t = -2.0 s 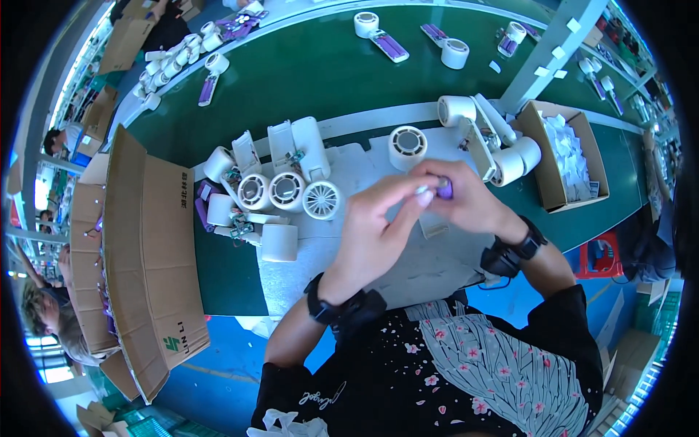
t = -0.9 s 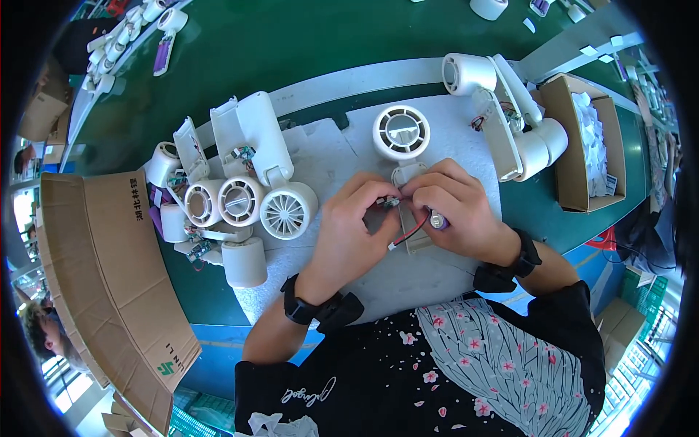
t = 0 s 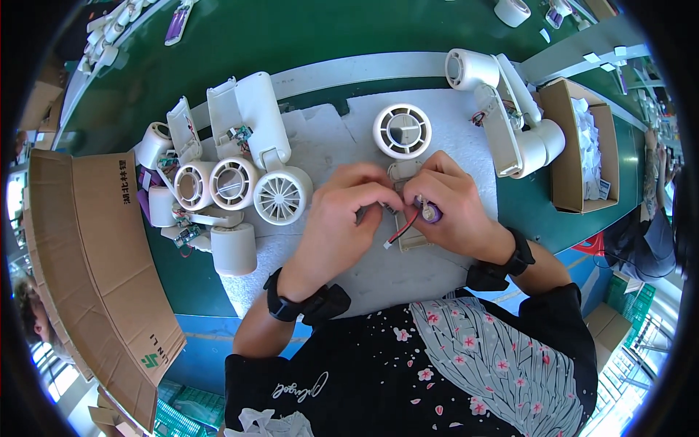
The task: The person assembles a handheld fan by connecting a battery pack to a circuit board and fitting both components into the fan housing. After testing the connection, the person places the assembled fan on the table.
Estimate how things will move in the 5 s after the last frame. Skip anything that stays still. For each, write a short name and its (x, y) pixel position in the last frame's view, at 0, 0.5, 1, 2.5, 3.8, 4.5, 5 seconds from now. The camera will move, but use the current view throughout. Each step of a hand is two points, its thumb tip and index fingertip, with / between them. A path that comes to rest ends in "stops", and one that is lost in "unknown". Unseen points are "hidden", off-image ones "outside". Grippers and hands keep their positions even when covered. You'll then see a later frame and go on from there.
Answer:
purple battery pack: (430, 212) (435, 230) (437, 225) (443, 194) (446, 201) stops
small green circuit board: (389, 205) (390, 217) (391, 205) (385, 180) (392, 177) (399, 180) (405, 183)
left hand: (375, 208)/(395, 197) (391, 227)/(401, 212) (393, 220)/(400, 196) (387, 201)/(393, 189) (394, 202)/(392, 159) (392, 207)/(401, 168) (394, 200)/(400, 166)
right hand: (406, 208)/(411, 202) (414, 221)/(415, 219) (419, 216)/(415, 212) (412, 203)/(406, 193) (419, 204)/(414, 197) (422, 201)/(422, 197) (414, 199)/(417, 167)

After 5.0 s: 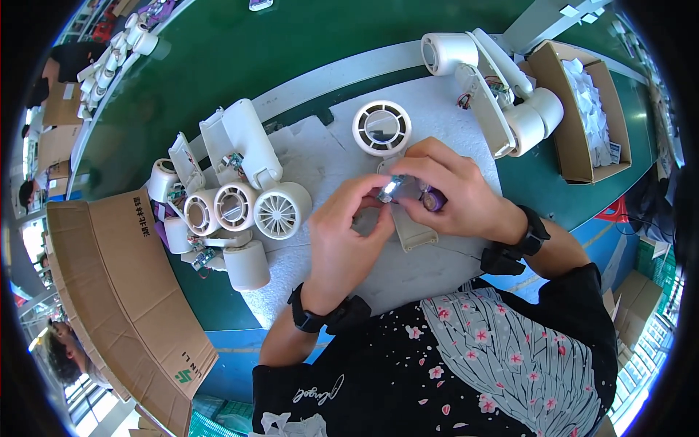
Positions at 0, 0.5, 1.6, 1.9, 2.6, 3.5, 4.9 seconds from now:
purple battery pack: (434, 199) (432, 196) (431, 197) (435, 194) (430, 196) (436, 183) (445, 179)
small green circuit board: (392, 188) (398, 184) (395, 185) (398, 187) (393, 189) (406, 184) (408, 181)
left hand: (386, 205)/(384, 173) (378, 207)/(381, 178) (391, 203)/(386, 173) (394, 209)/(390, 177) (393, 206)/(389, 176) (391, 190)/(404, 171) (394, 197)/(406, 172)
right hand: (405, 202)/(400, 172) (403, 202)/(399, 171) (401, 196)/(399, 173) (409, 195)/(404, 178) (404, 195)/(401, 180) (412, 185)/(415, 164) (473, 199)/(478, 190)

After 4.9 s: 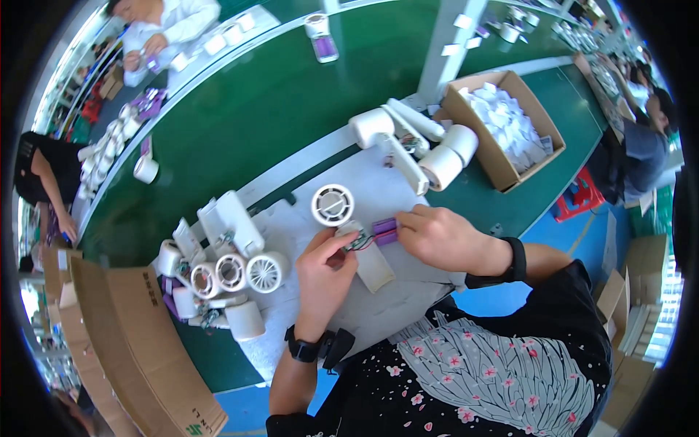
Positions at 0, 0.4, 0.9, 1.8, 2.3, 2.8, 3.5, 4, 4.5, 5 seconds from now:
purple battery pack: (387, 231) (392, 227) (392, 228) (393, 242) (383, 248) (386, 275) (373, 279) (367, 276) (367, 274) (361, 267)
small green circuit board: (358, 239) (360, 236) (362, 236) (351, 242) (351, 243) (350, 246) (352, 248) (353, 250) (353, 250) (343, 235)
left hand: (350, 254)/(354, 233) (354, 251)/(358, 229) (355, 251)/(358, 229) (348, 254)/(350, 232) (346, 255)/(348, 233) (352, 261)/(349, 237) (351, 260)/(351, 239) (349, 262)/(352, 241) (351, 266)/(351, 241) (361, 269)/(351, 233)
right hand: (415, 241)/(417, 232) (415, 239)/(420, 231) (414, 238)/(415, 228) (528, 150)/(533, 128) (393, 252)/(365, 228) (403, 300)/(362, 250) (394, 299)/(360, 260) (394, 292)/(365, 271) (392, 292)/(371, 274) (380, 281)/(349, 249)

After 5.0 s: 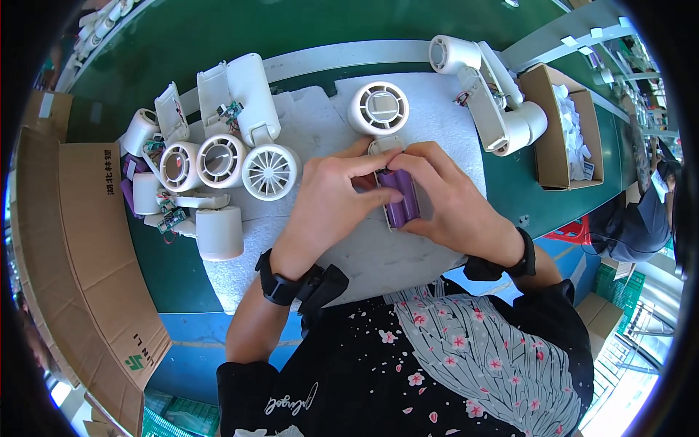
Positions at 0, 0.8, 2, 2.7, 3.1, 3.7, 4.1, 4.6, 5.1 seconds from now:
white handheld fan housing: (387, 146) (379, 100) outside stops
purple battery pack: (399, 197) (391, 151) outside stops
small green circuit board: (391, 146) (382, 109) hidden hidden hidden hidden hidden hidden hidden
white handheld fan housing: (471, 80) (471, 80) (382, 152) (383, 139) (391, 127) stops
purple battery pack: hidden hidden (121, 202) (80, 230) (454, 139) (449, 154) (426, 161) (423, 166) (414, 175)
small green circuit board: hidden hidden (360, 163) (360, 163) (360, 156) (360, 146) (370, 161) (372, 165) (366, 157)
left hand: (391, 199)/(397, 148) (400, 192)/(397, 124) (121, 210)/(109, 195) (104, 228)/(49, 215) (446, 169)/(443, 129) (386, 160)/(378, 129) (384, 171)/(380, 151) (377, 175)/(382, 153) (360, 182)/(380, 163)
right hand: (406, 222)/(394, 166) (403, 178)/(395, 123) (401, 182)/(384, 146) (409, 170)/(396, 139) (471, 108)/(442, 103) (414, 133)/(414, 133) (398, 167)/(393, 149) (398, 171)/(395, 157) (400, 183)/(396, 172)

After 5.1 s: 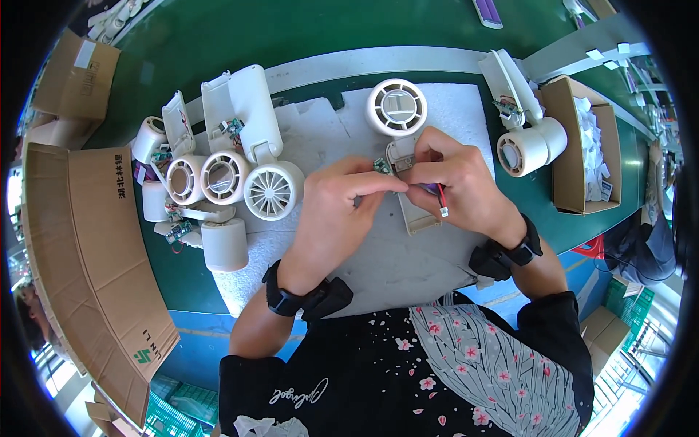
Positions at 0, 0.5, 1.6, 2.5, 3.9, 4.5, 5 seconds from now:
purple battery pack: (430, 188) (429, 190) hidden hidden (453, 184) (441, 194) (434, 191)
small green circuit board: (382, 167) (383, 175) (391, 160) (392, 165) (395, 166) (397, 164) (403, 161)
left hand: (376, 193)/(396, 176) (389, 186)/(392, 174) (397, 172)/(393, 174) (394, 172)/(393, 170) (399, 191)/(397, 159) (384, 188)/(398, 148) (383, 183)/(388, 157)
right hand: (416, 195)/(412, 185) (411, 192)/(405, 182) (412, 182)/(413, 172) (414, 181)/(410, 170) (424, 189)/(417, 182) (411, 186)/(406, 165) (404, 182)/(403, 148)

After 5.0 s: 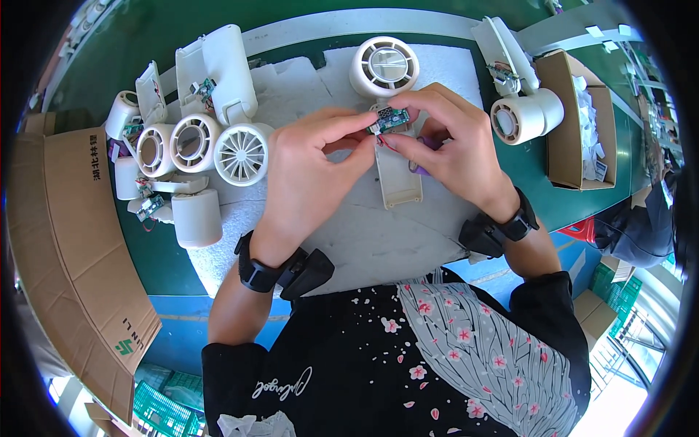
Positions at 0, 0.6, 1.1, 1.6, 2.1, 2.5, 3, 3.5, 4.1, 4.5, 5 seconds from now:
purple battery pack: (426, 153) (424, 149) (417, 166) (415, 165) (417, 159) (415, 158) (415, 162) (427, 173) (442, 142) (443, 135) (442, 132)
small green circuit board: (390, 119) (393, 125) (384, 125) (384, 126) (383, 129) (382, 129) (380, 132) (386, 134) (393, 136) (407, 125) (397, 122)
left hand: (367, 143)/(373, 113) (364, 146)/(375, 121) (373, 142)/(375, 108) (371, 146)/(378, 108) (368, 147)/(380, 106) (370, 146)/(379, 107) (366, 148)/(378, 112) (369, 145)/(391, 125) (371, 148)/(396, 121) (382, 140)/(409, 113) (379, 137)/(402, 108)
right hand: (391, 143)/(390, 103) (387, 142)/(381, 109) (390, 133)/(392, 111) (393, 134)/(400, 117) (395, 138)/(393, 120) (393, 138)/(391, 118) (391, 137)/(391, 119) (401, 154)/(405, 125) (456, 161)/(453, 139) (464, 153)/(470, 149) (461, 147)/(462, 140)

